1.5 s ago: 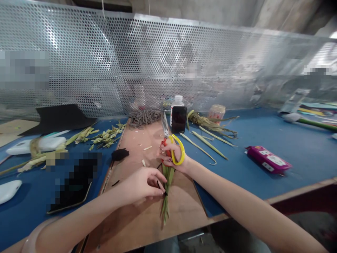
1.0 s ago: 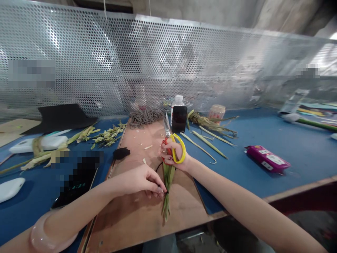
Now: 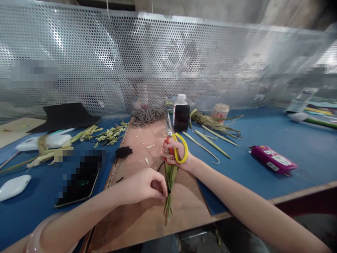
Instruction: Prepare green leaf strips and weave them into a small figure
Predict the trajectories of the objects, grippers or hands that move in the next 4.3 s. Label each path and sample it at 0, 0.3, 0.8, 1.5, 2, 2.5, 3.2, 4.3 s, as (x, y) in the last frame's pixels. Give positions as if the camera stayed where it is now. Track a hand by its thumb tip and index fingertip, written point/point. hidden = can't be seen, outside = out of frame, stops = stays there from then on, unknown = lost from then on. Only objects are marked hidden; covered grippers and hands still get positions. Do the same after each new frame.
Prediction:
left hand: (166, 200)/(167, 197) (166, 195)/(167, 198) (167, 199)/(166, 189) (168, 198)/(167, 188) (166, 200)/(168, 198) (165, 201)/(168, 197) (165, 202)/(164, 190) (163, 205)/(165, 198)
right hand: (166, 147)/(168, 148) (167, 147)/(168, 148) (166, 148)/(169, 148) (166, 149)/(166, 149) (164, 150)/(165, 151) (164, 150)/(165, 153) stops

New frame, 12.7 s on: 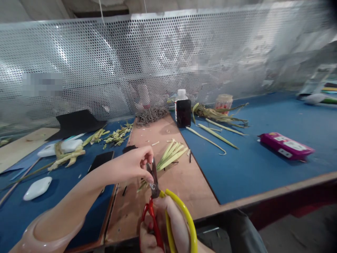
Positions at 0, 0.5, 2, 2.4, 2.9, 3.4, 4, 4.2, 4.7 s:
left hand: (153, 180)/(150, 164) (154, 181)/(149, 165) (153, 177)/(152, 166) (151, 175)/(147, 177) (152, 170)/(149, 176) (151, 170)/(148, 171) (152, 173)/(149, 175) (152, 173)/(149, 175) (152, 171)/(148, 172)
right hand: (153, 201)/(152, 225) (151, 205)/(153, 224) (156, 201)/(152, 225) (154, 197)/(151, 223) (155, 196)/(152, 223) (155, 197)/(152, 222) (153, 201)/(149, 223) (152, 200)/(148, 223) (155, 194)/(149, 223)

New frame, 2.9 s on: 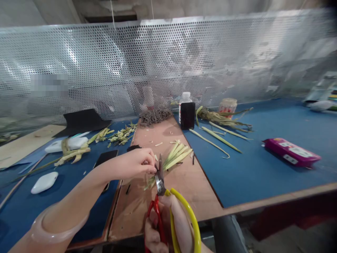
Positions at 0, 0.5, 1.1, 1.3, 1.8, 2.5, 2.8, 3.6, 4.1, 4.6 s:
red and yellow scissors: (165, 200) (164, 200) (164, 200) (164, 201) (165, 199) (160, 197) (157, 193) (158, 199) stops
left hand: (156, 169)/(153, 175) (155, 169)/(152, 170) (156, 172)/(153, 174) (156, 172)/(154, 174) (156, 170)/(153, 171) (151, 164)/(151, 163) (150, 158)/(151, 158) (155, 162)/(154, 160) stops
right hand: (158, 196)/(155, 221) (158, 196)/(156, 221) (156, 200)/(152, 221) (156, 199)/(151, 221) (159, 194)/(152, 221) (163, 181)/(145, 211) (157, 179)/(143, 203) (159, 182)/(147, 206) (159, 181)/(150, 205) (161, 180)/(148, 204)

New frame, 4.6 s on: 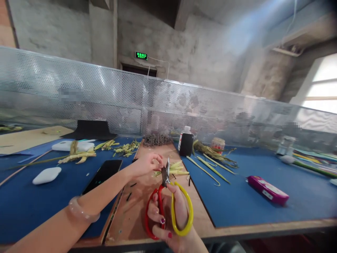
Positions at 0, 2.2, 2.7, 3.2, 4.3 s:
red and yellow scissors: (168, 196) hidden hidden hidden (196, 161)
bundle of green leaf strips: (173, 170) (170, 163) (170, 164) (166, 172) (166, 173)
black tying cord: hidden (162, 166) (162, 167) (157, 176) (158, 178)
left hand: (164, 168)/(163, 168) (160, 164)/(161, 165) (161, 160)/(160, 163) (166, 165)/(164, 168) (157, 176)/(157, 179)

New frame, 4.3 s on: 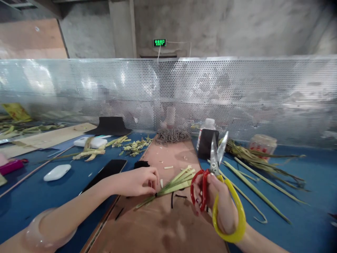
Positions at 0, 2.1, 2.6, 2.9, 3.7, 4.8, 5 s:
red and yellow scissors: (217, 182) hidden hidden hidden (161, 221) (157, 209) (157, 208)
bundle of green leaf strips: (168, 188) (170, 181) (171, 177) stops
black tying cord: (156, 195) (159, 190) (157, 190) (156, 189) (154, 187) hidden hidden
left hand: (155, 192)/(156, 197) (158, 184)/(152, 192) (153, 187)/(154, 192) (151, 186)/(153, 190) (153, 182)/(154, 187) (150, 179)/(151, 184) (149, 179)/(150, 184)

